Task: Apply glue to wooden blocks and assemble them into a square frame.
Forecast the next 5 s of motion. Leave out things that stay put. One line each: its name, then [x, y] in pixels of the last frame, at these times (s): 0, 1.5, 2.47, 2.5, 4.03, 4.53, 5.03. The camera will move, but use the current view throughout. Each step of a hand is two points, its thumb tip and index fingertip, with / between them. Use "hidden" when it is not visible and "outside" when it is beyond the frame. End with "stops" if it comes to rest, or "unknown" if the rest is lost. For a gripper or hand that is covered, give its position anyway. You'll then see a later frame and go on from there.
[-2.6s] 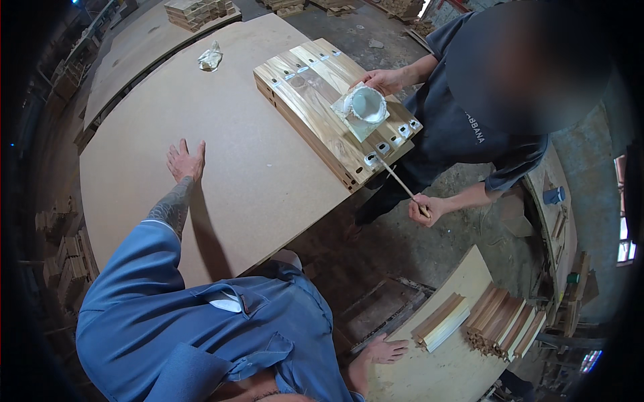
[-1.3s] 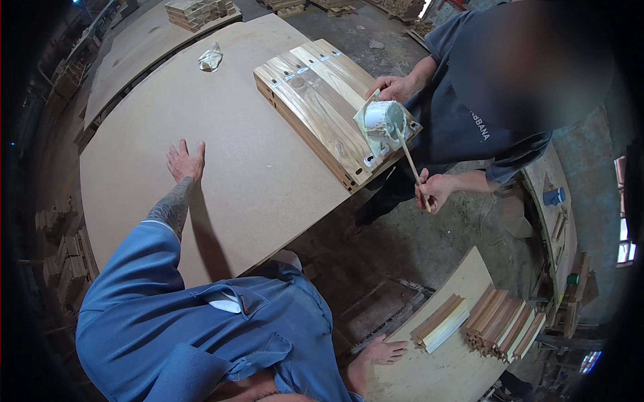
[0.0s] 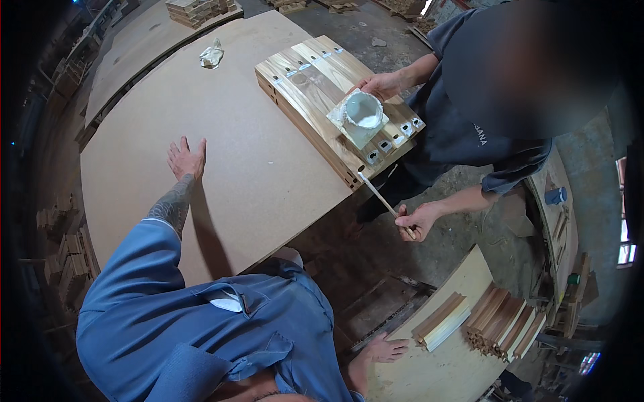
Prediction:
left hand: [203, 141]/[181, 137] [203, 142]/[181, 137] [203, 142]/[181, 137] [203, 142]/[181, 137] [206, 141]/[183, 136] [208, 142]/[187, 138] [219, 103]/[215, 105]
right hand: [386, 336]/[410, 342] [385, 335]/[409, 342] [386, 335]/[409, 342] [386, 335]/[409, 342] [386, 320]/[407, 324] [333, 268]/[344, 255] [338, 247]/[349, 233]

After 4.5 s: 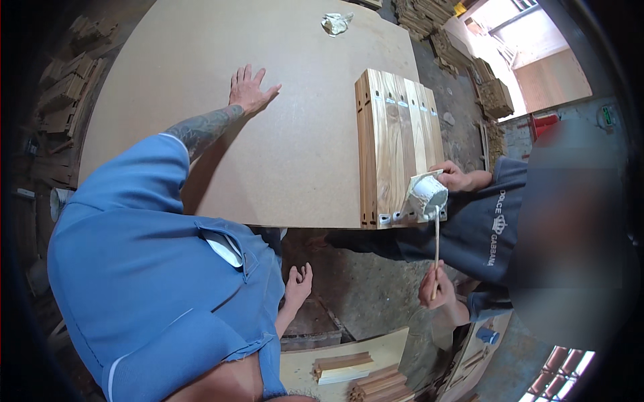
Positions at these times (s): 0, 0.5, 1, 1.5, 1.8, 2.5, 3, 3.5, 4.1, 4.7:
pair of slotted wooden rails: [386, 145] [386, 145] [386, 145] [386, 145] [386, 145] [380, 148] [376, 155] [392, 159] [420, 134] [384, 241]
left hand: [277, 88]/[261, 69] [312, 66]/[305, 62] [376, 73]/[376, 82] [368, 67]/[366, 83] [374, 64]/[382, 79] [373, 64]/[371, 77] [383, 62]/[377, 74] [377, 76]/[375, 94] [435, 106]/[425, 120] [398, 194]/[393, 189]
right hand: [293, 268]/[308, 264] [313, 256]/[327, 251] [299, 254]/[312, 250] [310, 257]/[323, 256] [336, 251]/[351, 251] [357, 226]/[391, 235] unknown

